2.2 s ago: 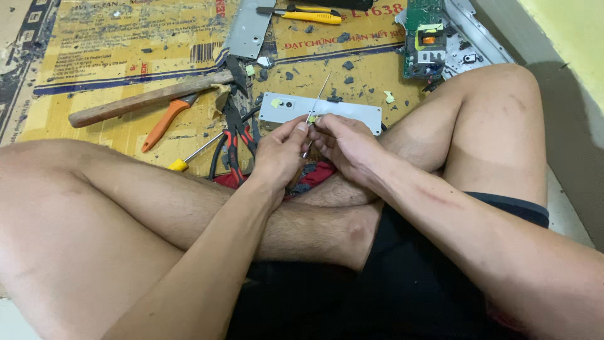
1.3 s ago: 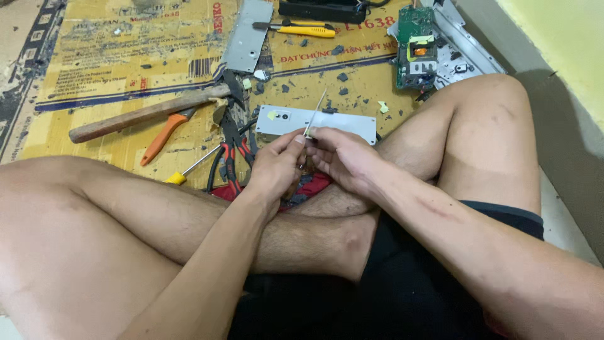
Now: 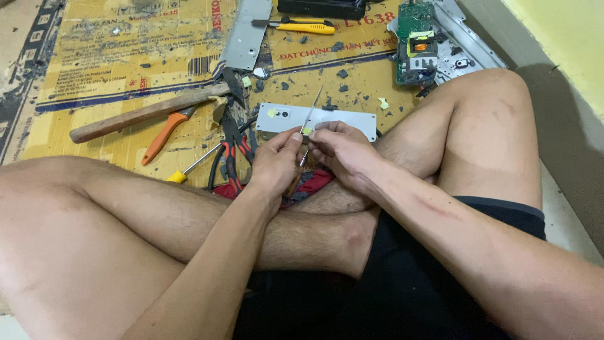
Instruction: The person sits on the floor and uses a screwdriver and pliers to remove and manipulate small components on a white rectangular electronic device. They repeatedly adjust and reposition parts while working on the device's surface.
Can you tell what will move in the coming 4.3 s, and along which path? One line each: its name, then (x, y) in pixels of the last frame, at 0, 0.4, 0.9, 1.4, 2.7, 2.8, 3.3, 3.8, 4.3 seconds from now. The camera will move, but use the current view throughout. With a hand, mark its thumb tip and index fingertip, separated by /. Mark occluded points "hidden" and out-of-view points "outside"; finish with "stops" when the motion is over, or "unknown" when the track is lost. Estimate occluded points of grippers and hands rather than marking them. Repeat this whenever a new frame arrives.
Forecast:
left hand: (297, 134)/(303, 129) (297, 135)/(302, 130) (293, 133)/(299, 128) (285, 127)/(290, 126) (295, 133)/(308, 136) (297, 133)/(309, 137) (292, 133)/(301, 131) (291, 131)/(298, 131) (287, 130)/(295, 130)

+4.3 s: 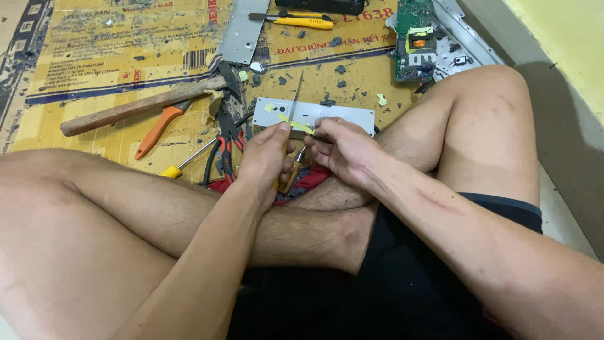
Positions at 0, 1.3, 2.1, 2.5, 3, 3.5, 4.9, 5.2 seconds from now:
yellow-handled knife: (287, 131) (275, 132) (269, 131) (266, 130) (257, 130) (249, 128) (278, 132) (271, 132)
yellow tape strip: (296, 125) (289, 125) (287, 126) (283, 126) (275, 125) (272, 126) (314, 146) (305, 144)
left hand: (283, 125)/(292, 125) (269, 125)/(273, 123) (264, 126)/(269, 126) (263, 127)/(268, 126) (253, 125)/(254, 126) (245, 128)/(247, 126) (303, 142)/(302, 133) (292, 139)/(292, 136)
right hand: (315, 132)/(317, 121) (311, 129)/(311, 121) (311, 128)/(312, 122) (303, 133)/(307, 124) (310, 130)/(313, 122) (320, 132)/(317, 121) (313, 129)/(313, 121) (318, 128)/(318, 121)

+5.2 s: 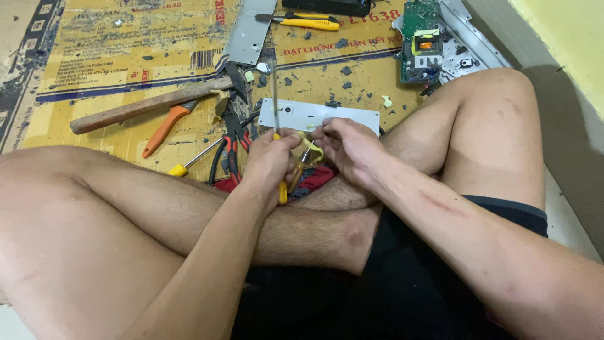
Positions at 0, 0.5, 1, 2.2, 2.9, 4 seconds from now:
yellow-handled knife: (277, 132) (244, 143) (250, 133) stops
small transformer bobbin: (319, 131) (333, 115) (311, 134) (305, 135) (288, 135) (284, 137)
yellow tape strip: (311, 144) (235, 133) hidden hidden hidden hidden
thin copper wire: hidden hidden (318, 143) (306, 136) (307, 133) (315, 118)
left hand: (298, 139)/(297, 137) (245, 148)/(227, 141) (302, 128)/(302, 140) (302, 139)/(302, 134) (288, 134)/(289, 134) (279, 134)/(281, 134)
right hand: (323, 129)/(324, 122) (337, 117)/(338, 109) (315, 131)/(315, 122) (306, 136)/(305, 129) (324, 133)/(316, 117) (342, 79)/(351, 93)

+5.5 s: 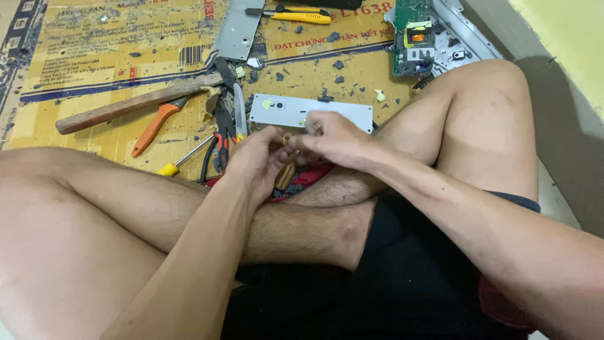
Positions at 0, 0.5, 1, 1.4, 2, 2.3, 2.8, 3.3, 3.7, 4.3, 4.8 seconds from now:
small transformer bobbin: (285, 141) (295, 141) (305, 142) (315, 143) (278, 133) hidden hidden hidden hidden hidden hidden
thin copper wire: (296, 147) (306, 138) (314, 124) (324, 122) (314, 126) (320, 115) (317, 119) (315, 123) (313, 126) (305, 132) (312, 130)
left hand: (285, 137)/(282, 131) (303, 141)/(300, 137) (291, 140)/(285, 131) (312, 136)/(320, 142) (276, 137)/(282, 123) (279, 133)/(272, 129) (281, 140)/(281, 131) (286, 136)/(284, 130) (296, 147)/(299, 136) (300, 143)/(295, 135) (294, 148)/(293, 138)
right hand: (308, 141)/(308, 142) (310, 133)/(316, 127) (320, 120)/(323, 112) (327, 107)/(339, 102) (327, 105)/(343, 100) (332, 100)/(350, 96) (308, 129)/(304, 107) (291, 134)/(297, 153) (325, 101)/(313, 110) (300, 130)/(297, 146) (291, 132)/(315, 146)

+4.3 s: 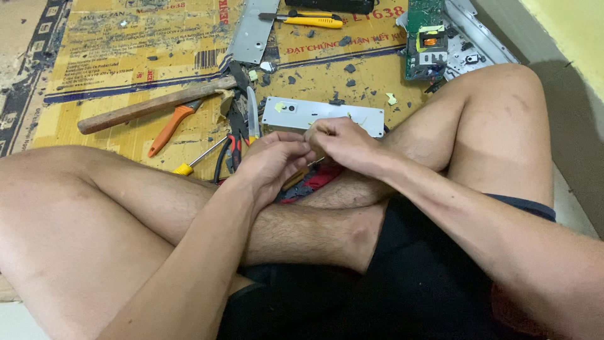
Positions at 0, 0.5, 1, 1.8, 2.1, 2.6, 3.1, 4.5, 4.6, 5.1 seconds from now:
small transformer bobbin: hidden hidden hidden hidden hidden (296, 157) (299, 156) (282, 144) hidden hidden
thin copper wire: (316, 135) (322, 133) (330, 144) (321, 139) (321, 129) (316, 141) (329, 140) (334, 122) (343, 124) (355, 116)
left hand: (310, 146)/(306, 138) (304, 151)/(303, 141) (305, 137)/(302, 142) (307, 144)/(306, 136) (299, 144)/(304, 134) (309, 146)/(307, 140) (304, 151)/(311, 140) (292, 133)/(292, 133) (300, 141)/(298, 139) (281, 141)/(286, 133)
right hand: (310, 134)/(308, 149) (302, 135)/(325, 149) (322, 108)/(327, 115) (306, 135)/(304, 148) (309, 137)/(327, 149) (314, 133)/(323, 141) (323, 112)/(334, 114) (328, 112)/(329, 113) (329, 111)/(326, 111) (349, 90)/(349, 106)

